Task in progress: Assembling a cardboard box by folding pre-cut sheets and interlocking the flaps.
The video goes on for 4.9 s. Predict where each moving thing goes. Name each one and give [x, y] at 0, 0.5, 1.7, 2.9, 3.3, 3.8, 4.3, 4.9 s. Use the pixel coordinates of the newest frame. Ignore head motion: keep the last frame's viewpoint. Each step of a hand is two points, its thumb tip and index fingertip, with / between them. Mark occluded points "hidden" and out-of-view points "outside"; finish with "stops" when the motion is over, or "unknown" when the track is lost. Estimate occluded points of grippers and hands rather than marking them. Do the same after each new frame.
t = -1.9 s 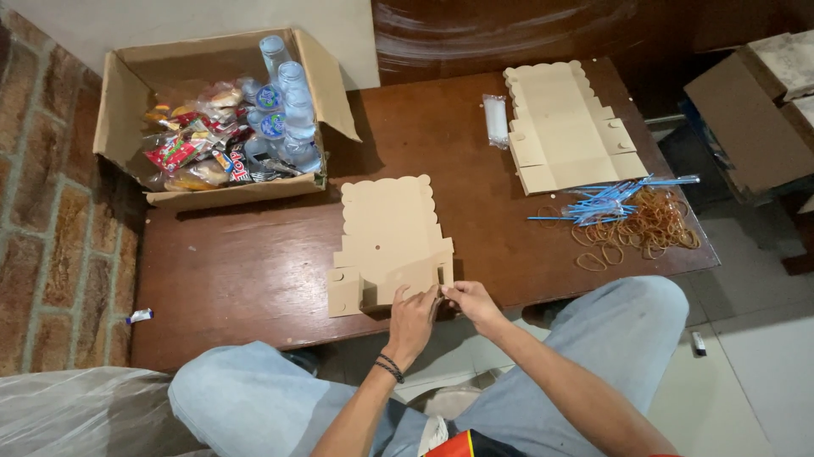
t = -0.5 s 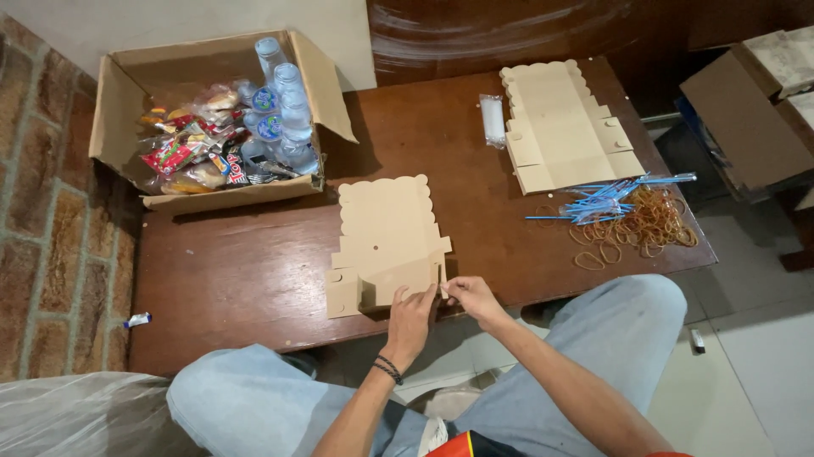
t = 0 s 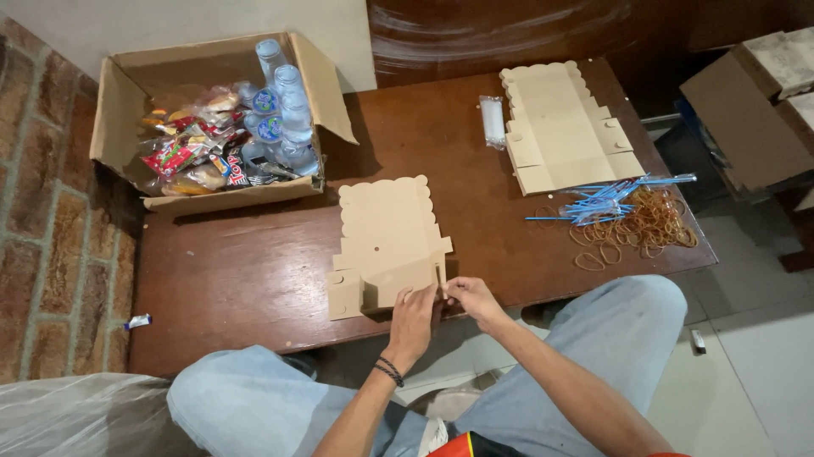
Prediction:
scalloped cardboard box blank: [388, 249] [388, 249] [387, 249] [399, 244] [406, 241] [407, 242] [411, 245] [415, 244]
left hand: [434, 306]/[436, 286] [438, 309]/[438, 286] [434, 316]/[435, 286] [445, 319]/[437, 290] [410, 295]/[394, 271] [378, 302]/[360, 286] [374, 291]/[353, 290] [380, 299]/[376, 299]
right hand: [446, 288]/[441, 290] [445, 289]/[440, 290] [444, 289]/[440, 292] [443, 291]/[453, 299] [451, 275]/[462, 270] [404, 319]/[390, 296] [417, 304]/[413, 303] [417, 311]/[414, 307]

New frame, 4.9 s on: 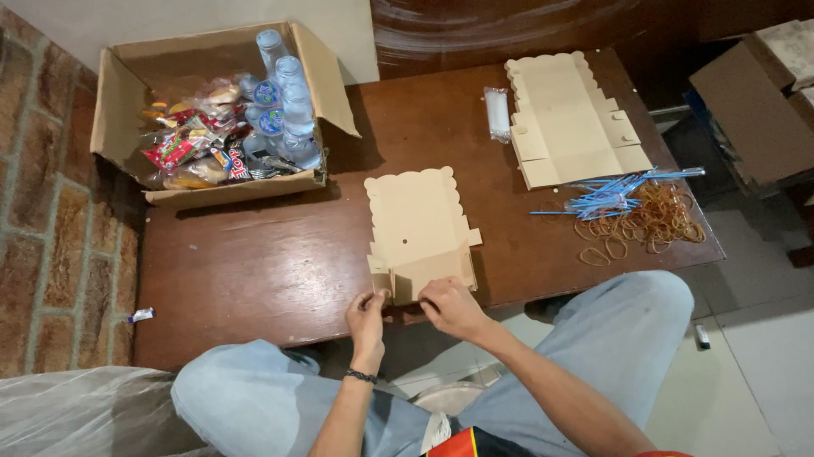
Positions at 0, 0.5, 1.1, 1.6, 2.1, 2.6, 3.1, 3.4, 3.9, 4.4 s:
left hand: [383, 292]/[380, 293] [401, 298]/[397, 290] [404, 297]/[392, 287] [407, 298]/[397, 288] [410, 298]/[399, 286] [407, 298]/[403, 289] [409, 296]/[403, 290] [403, 294]/[398, 290] [403, 298]/[402, 292] [397, 289]/[398, 286]
right hand: [420, 305]/[418, 300] [413, 308]/[408, 296] [413, 309]/[407, 297] [416, 306]/[410, 294] [415, 306]/[410, 296] [414, 306]/[409, 295] [415, 306]/[409, 294] [416, 305]/[406, 293] stops

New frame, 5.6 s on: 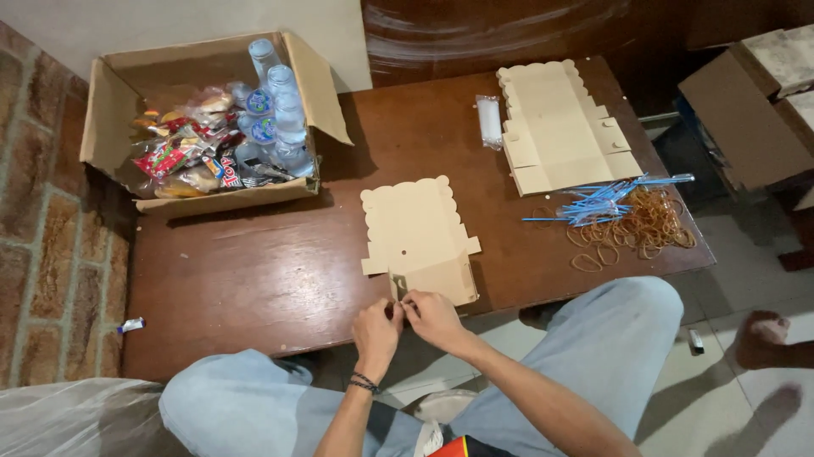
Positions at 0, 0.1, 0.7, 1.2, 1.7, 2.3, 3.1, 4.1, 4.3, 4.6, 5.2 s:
scalloped cardboard box blank: [417, 246] [417, 247] [409, 253] [405, 256] [405, 256] [405, 256] [412, 257] [411, 258] [412, 262] [413, 269] [414, 272]
left hand: [396, 306]/[392, 315] [397, 308]/[394, 314] [389, 298]/[351, 289] [379, 301]/[345, 276] [393, 294]/[368, 269] [388, 252]/[359, 239] [375, 242]/[369, 244] [380, 247]/[374, 269] [381, 253]/[377, 262] [379, 257]/[359, 228] [412, 270]/[409, 253]
right hand: [406, 305]/[404, 303] [407, 305]/[401, 300] [432, 297]/[474, 251] [442, 290]/[473, 252] [426, 298]/[435, 257] [437, 294]/[435, 262] [448, 285]/[442, 255] [454, 282]/[450, 255] [442, 273]/[448, 261] [442, 268]/[445, 269] [439, 274]/[447, 252]

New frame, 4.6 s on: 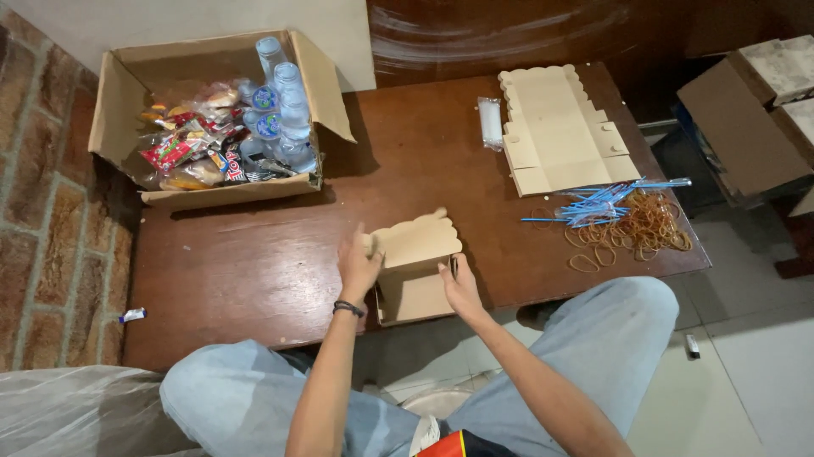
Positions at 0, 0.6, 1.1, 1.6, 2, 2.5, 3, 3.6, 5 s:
left hand: [380, 252]/[361, 223] [412, 266]/[409, 249] [438, 280]/[439, 265] [455, 267]/[447, 270] stops
right hand: [442, 264]/[445, 265] [439, 270]/[447, 249] [444, 279]/[451, 244] [436, 273]/[439, 249] [450, 276]/[445, 255] [452, 270]/[448, 264] [457, 270]/[454, 274] stops

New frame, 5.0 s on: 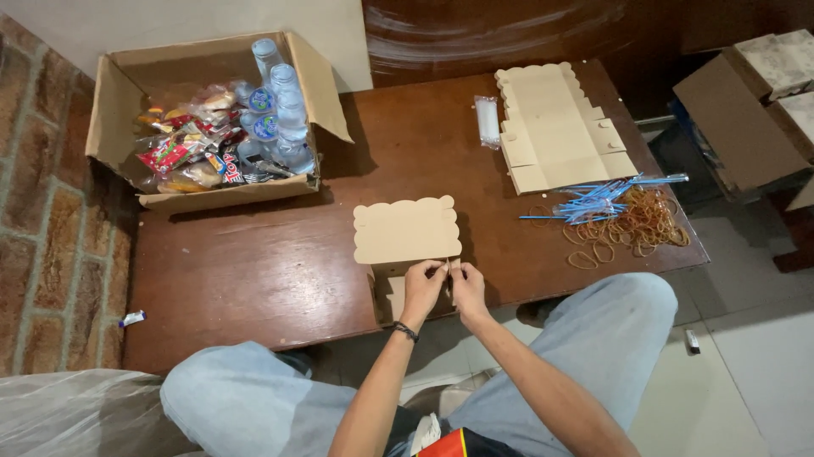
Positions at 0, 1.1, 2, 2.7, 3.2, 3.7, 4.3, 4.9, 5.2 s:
scalloped cardboard box blank: [408, 258] [410, 257] [410, 255] [411, 256] [416, 255] [428, 255] stops
left hand: [449, 268]/[449, 267] [440, 266]/[445, 270] [438, 273]/[445, 273] [379, 290]/[358, 278] [386, 285]/[380, 283] [401, 292]/[388, 280] [402, 296]/[394, 283] [394, 284]/[396, 284] [394, 285]/[397, 290]
right hand: [455, 268]/[448, 274] [442, 270]/[453, 280] [449, 272]/[454, 282] [451, 268]/[459, 280] [431, 272]/[433, 267] [408, 274]/[411, 274] [405, 274]/[403, 276] [404, 284]/[402, 283] [404, 283]/[402, 281]

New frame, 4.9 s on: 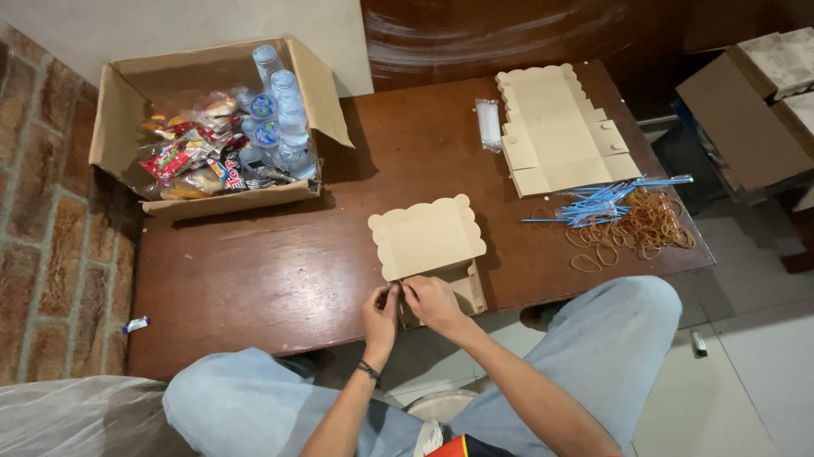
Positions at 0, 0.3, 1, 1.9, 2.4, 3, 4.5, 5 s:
left hand: [395, 288]/[397, 288] [395, 290]/[398, 294] [395, 286]/[399, 292] [396, 285]/[398, 292] [398, 287]/[399, 295] [389, 283]/[395, 287] [391, 277]/[393, 280] [395, 274]/[376, 269]
right hand: [405, 288]/[403, 287] [405, 288]/[403, 285] [404, 288]/[401, 285] [401, 292]/[399, 285] [401, 297]/[396, 278] stops

